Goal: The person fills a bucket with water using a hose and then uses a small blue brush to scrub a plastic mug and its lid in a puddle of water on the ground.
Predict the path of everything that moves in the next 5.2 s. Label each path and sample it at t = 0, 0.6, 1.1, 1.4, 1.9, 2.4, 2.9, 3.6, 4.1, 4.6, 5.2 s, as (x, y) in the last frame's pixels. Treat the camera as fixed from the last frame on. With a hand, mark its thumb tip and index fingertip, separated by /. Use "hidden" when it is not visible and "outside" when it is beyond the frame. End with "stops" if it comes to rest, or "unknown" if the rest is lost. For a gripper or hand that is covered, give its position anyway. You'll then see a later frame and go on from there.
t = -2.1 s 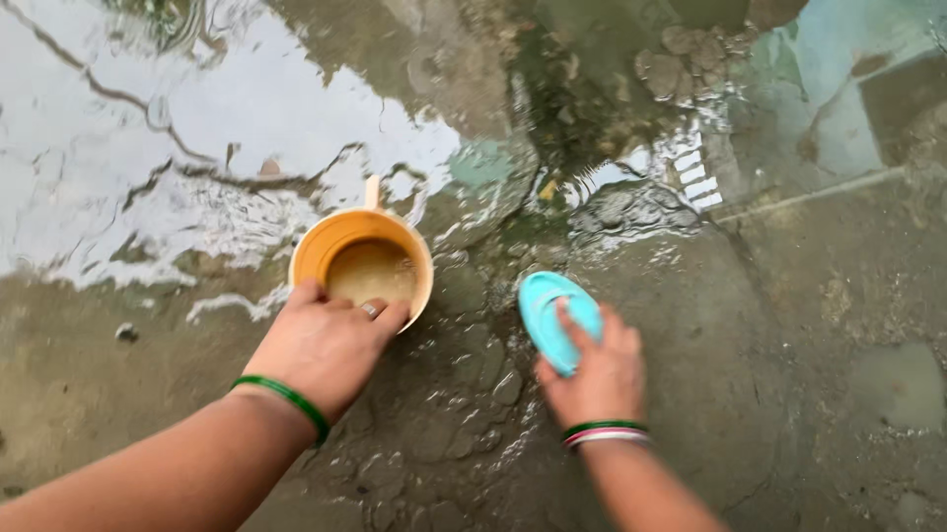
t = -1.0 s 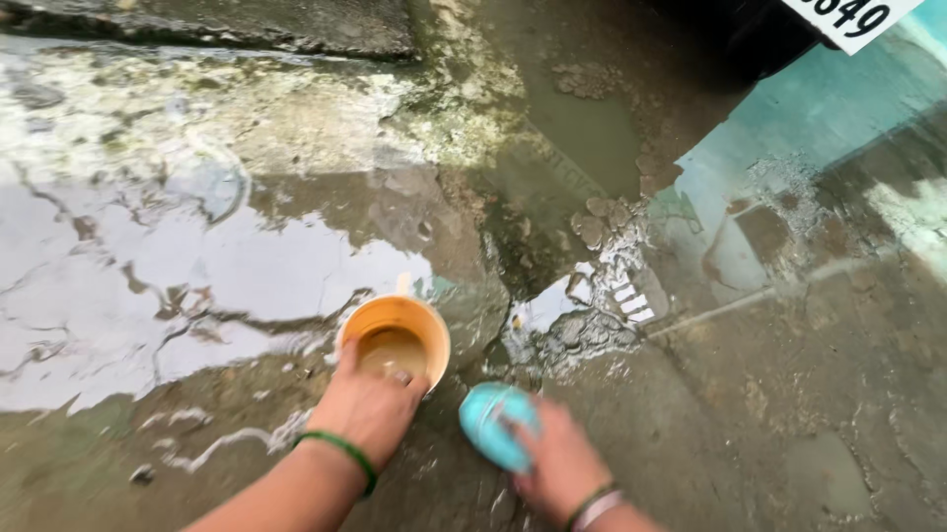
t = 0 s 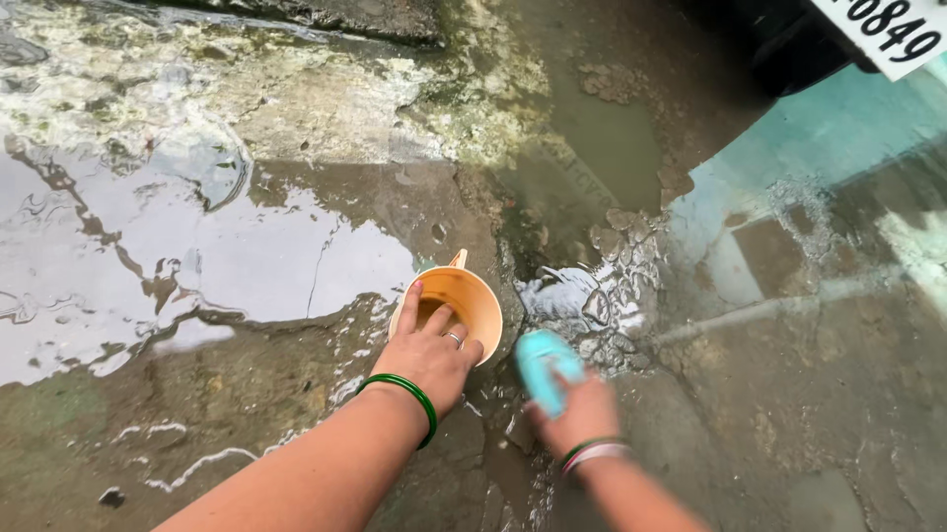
orange plastic mug: (448, 316) (454, 304) (450, 316) (454, 313) (456, 307) (479, 301) (463, 291) (465, 282) stops
turquoise oval scrub brush: (550, 372) (534, 379) (553, 358) (591, 343) (541, 356) (571, 371) (541, 357) (527, 348) (528, 310) (529, 315) (523, 384)
left hand: (458, 360)/(466, 351) (464, 340)/(470, 339) (458, 355)/(473, 353) (465, 353)/(476, 354) (473, 343)/(483, 346) (470, 340)/(485, 347) (470, 329)/(483, 332) (475, 318)/(483, 324) (474, 318)/(480, 328) (477, 317)/(476, 322) (475, 311)/(476, 316)
right hand: (538, 405)/(561, 364) (527, 419)/(543, 368) (518, 387)/(546, 350) (549, 372)/(579, 344) (527, 383)/(558, 353) (547, 413)/(561, 364) (519, 383)/(543, 350) (510, 373)/(525, 328) (512, 343)/(526, 306) (510, 346)/(528, 310) (513, 397)/(525, 349)

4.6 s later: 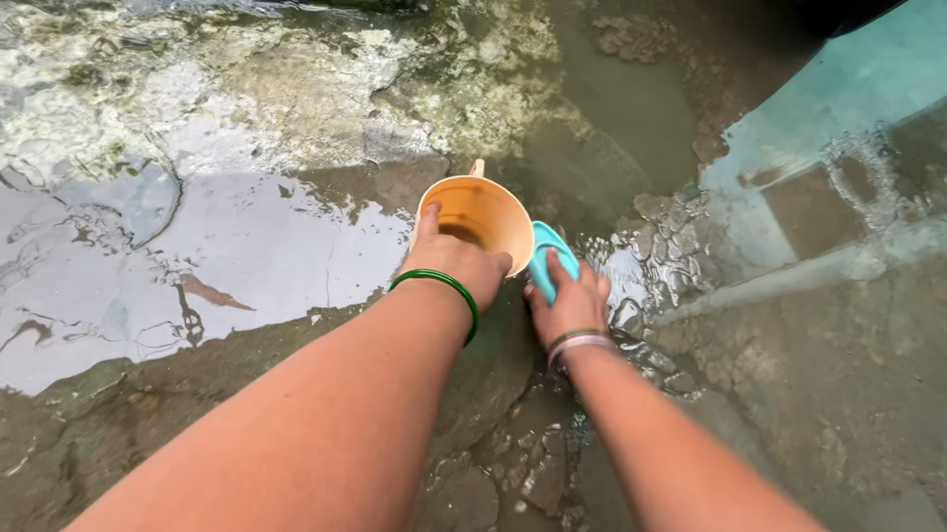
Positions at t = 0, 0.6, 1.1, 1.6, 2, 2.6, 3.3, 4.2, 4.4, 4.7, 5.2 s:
orange plastic mug: (473, 229) (467, 227) (469, 223) (455, 210) (410, 248) (318, 237) (181, 208) (46, 222) (36, 229) (27, 231) (109, 223)
turquoise oval scrub brush: (552, 262) (546, 338) (562, 295) (560, 307) (612, 371) (520, 318) (473, 292) (302, 275) (388, 227) (277, 242) (337, 205)
left hand: (489, 267)/(490, 273) (486, 261)/(490, 266) (483, 261)/(489, 269) (470, 255)/(471, 257) (406, 295)/(445, 273) (310, 289)/(330, 278) (204, 286)/(215, 241) (60, 302)/(89, 255) (51, 304)/(85, 258) (44, 307)/(74, 257) (131, 293)/(139, 250)
right hand: (531, 297)/(551, 256) (535, 352)/(547, 300) (542, 334)/(559, 292) (537, 349)/(564, 307) (566, 395)/(604, 357) (490, 354)/(527, 310) (444, 335)/(458, 288) (315, 330)/(318, 269) (350, 271)/(379, 223) (289, 294)/(285, 239) (327, 233)/(329, 182)

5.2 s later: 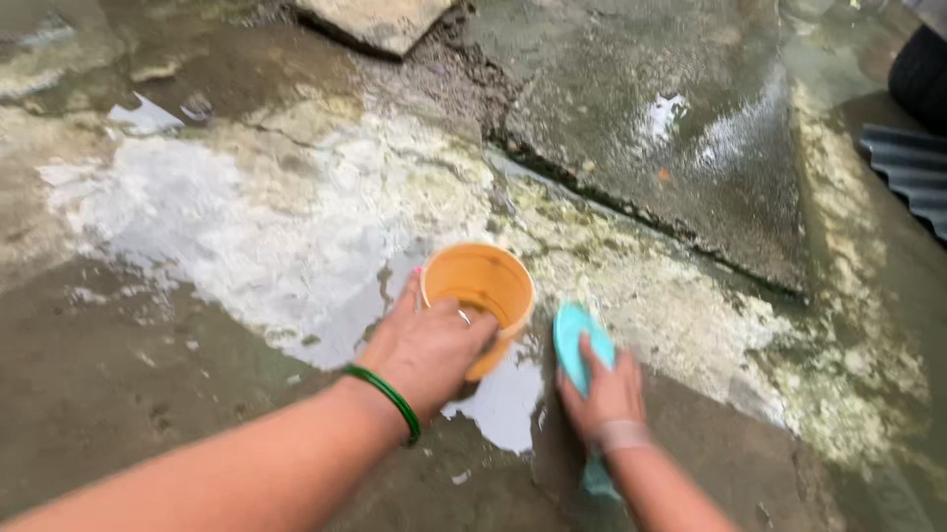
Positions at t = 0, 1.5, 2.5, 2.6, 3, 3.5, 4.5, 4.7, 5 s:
orange plastic mug: (476, 306) (476, 307) (453, 323) (445, 331) (452, 321) (467, 328) (431, 331) (416, 332) (414, 336)
turquoise oval scrub brush: (584, 350) (538, 347) (547, 412) (519, 450) (498, 435) (502, 448) (504, 431) (502, 437) (547, 409)
left hand: (460, 362)/(480, 333) (453, 361)/(474, 338) (428, 367)/(454, 346) (419, 378)/(449, 356) (428, 372)/(458, 347) (440, 379)/(467, 355) (402, 384)/(431, 363) (393, 380)/(421, 359) (391, 387)/(417, 362)
right hand: (565, 370)/(586, 328) (538, 372)/(557, 327) (538, 455)/(565, 398) (529, 502)/(533, 431) (498, 498)/(511, 418) (527, 506)/(538, 431) (499, 491)/(507, 410) (488, 487)/(510, 413) (524, 462)/(551, 400)

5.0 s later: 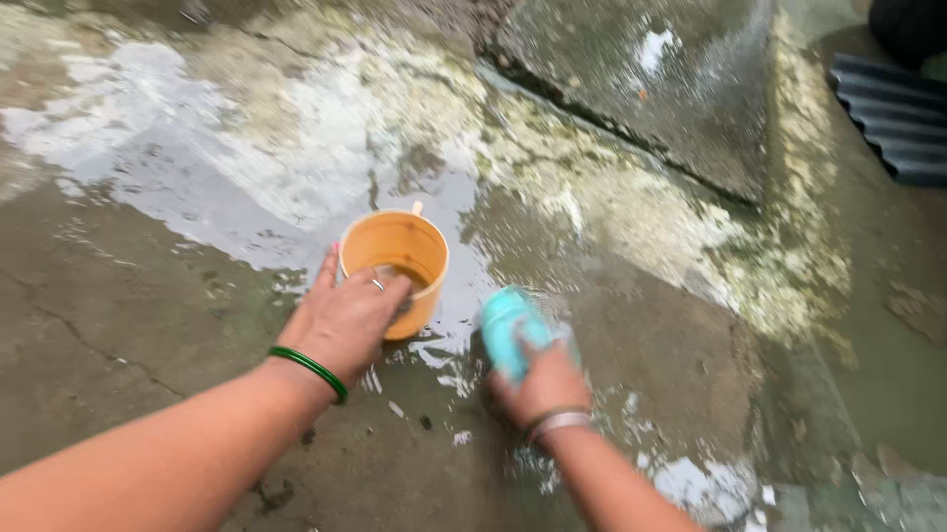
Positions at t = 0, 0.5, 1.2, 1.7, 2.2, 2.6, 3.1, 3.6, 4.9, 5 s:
orange plastic mug: (394, 269) (409, 273) (431, 278) (423, 270) (407, 268) (401, 265) (377, 261) (378, 258) (354, 245) (343, 243)
turquoise oval scrub brush: (516, 334) (487, 390) (506, 407) (551, 394) (589, 383) (582, 366) (582, 345) (540, 329) (397, 372) (429, 376)
left hand: (373, 318)/(398, 294) (390, 314)/(415, 296) (394, 331)/(425, 308) (391, 316)/(419, 299) (379, 312)/(403, 298) (372, 313)/(394, 301) (360, 311)/(382, 294) (356, 313)/(384, 291) (347, 305)/(368, 278) (328, 312)/(352, 284)
right hand: (496, 380)/(519, 326) (485, 439)/(489, 367) (506, 455)/(514, 386) (510, 448)/(517, 379) (529, 412)/(570, 370) (531, 400)/(569, 356) (530, 374)/(572, 337) (498, 360)/(532, 315) (406, 415)/(410, 340) (424, 431)/(427, 356)

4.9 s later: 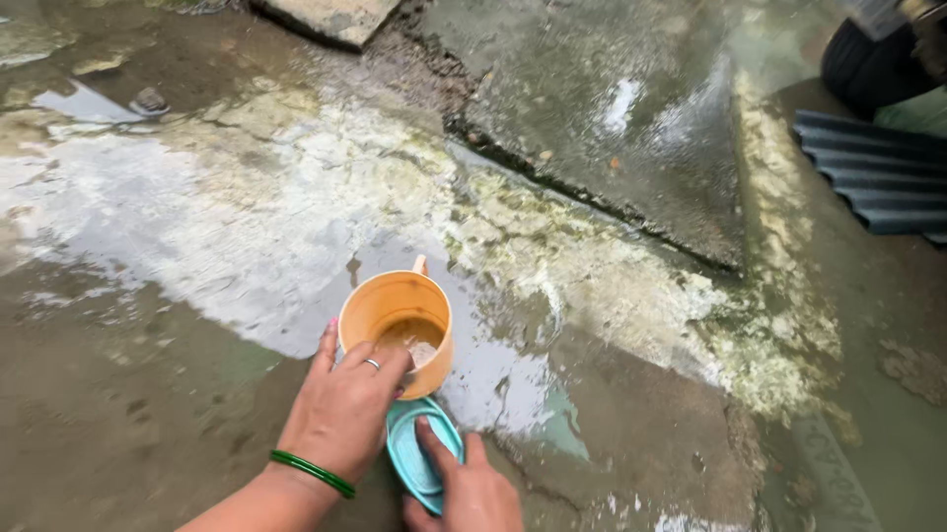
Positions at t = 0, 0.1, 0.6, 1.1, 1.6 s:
orange plastic mug: (395, 331) (386, 330) outside outside outside
turquoise oval scrub brush: (425, 454) (457, 461) outside outside outside
left hand: (385, 390)/(406, 363) (367, 398)/(393, 371) outside outside outside
right hand: (431, 501)/(439, 419) (451, 522)/(455, 438) outside/(387, 507) outside outside

